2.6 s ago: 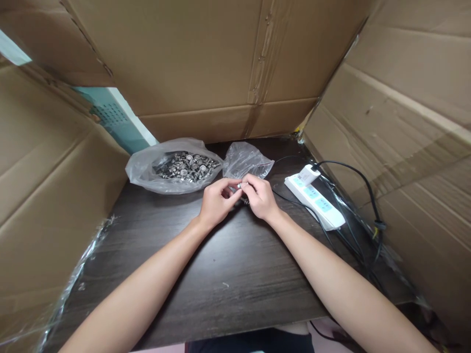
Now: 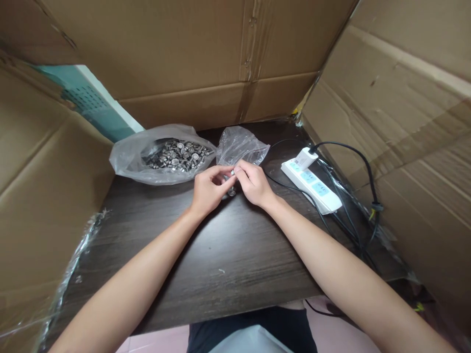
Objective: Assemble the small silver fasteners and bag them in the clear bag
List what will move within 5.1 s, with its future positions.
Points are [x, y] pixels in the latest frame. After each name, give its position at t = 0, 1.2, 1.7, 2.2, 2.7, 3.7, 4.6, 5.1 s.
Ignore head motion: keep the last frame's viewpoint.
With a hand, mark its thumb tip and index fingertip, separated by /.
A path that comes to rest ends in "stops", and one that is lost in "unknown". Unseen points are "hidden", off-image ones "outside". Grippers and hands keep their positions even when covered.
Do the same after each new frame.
left hand: [236, 177]/[235, 171] [235, 177]/[237, 167] [231, 177]/[235, 171] [225, 172]/[229, 168] [225, 173]/[229, 168] [230, 169]/[232, 170] stops
right hand: [235, 168]/[240, 179] [237, 170]/[235, 173] [236, 172]/[234, 174] [236, 181]/[236, 180] [230, 187]/[230, 184] [232, 172]/[226, 170] [237, 174]/[228, 166] [240, 174]/[231, 168]

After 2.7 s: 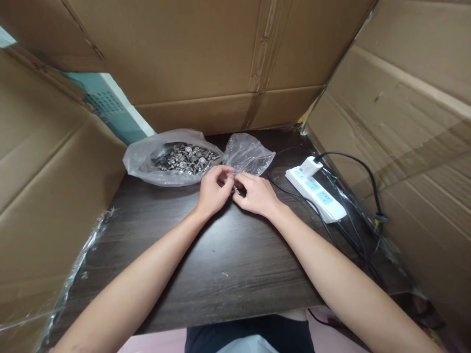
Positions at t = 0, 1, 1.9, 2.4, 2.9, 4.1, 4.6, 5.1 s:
left hand: [232, 177]/[236, 173] [237, 174]/[238, 175] [236, 175]/[233, 173] [237, 174]/[233, 172] [237, 175]/[234, 171] [239, 181]/[239, 176] stops
right hand: [236, 191]/[235, 189] [238, 177]/[233, 175] [243, 179]/[235, 171] [247, 179]/[238, 173] [241, 176]/[235, 171] [240, 173]/[243, 184] [240, 178]/[241, 181] [242, 172]/[246, 185]

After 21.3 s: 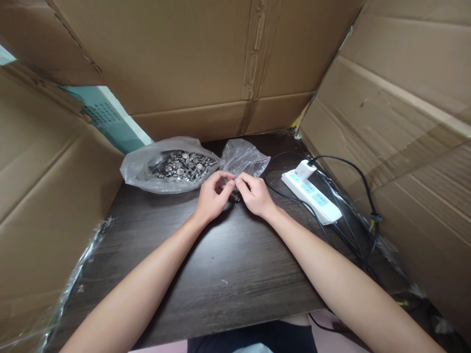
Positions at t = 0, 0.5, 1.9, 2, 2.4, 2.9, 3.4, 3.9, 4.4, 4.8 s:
left hand: [233, 182]/[234, 180] [236, 187]/[233, 169] [232, 183]/[233, 173] [235, 186]/[236, 176] [232, 183]/[236, 181] [237, 185]/[237, 181] [234, 181]/[236, 179] [235, 186]/[235, 174] [231, 186]/[235, 174] [232, 182]/[232, 177]

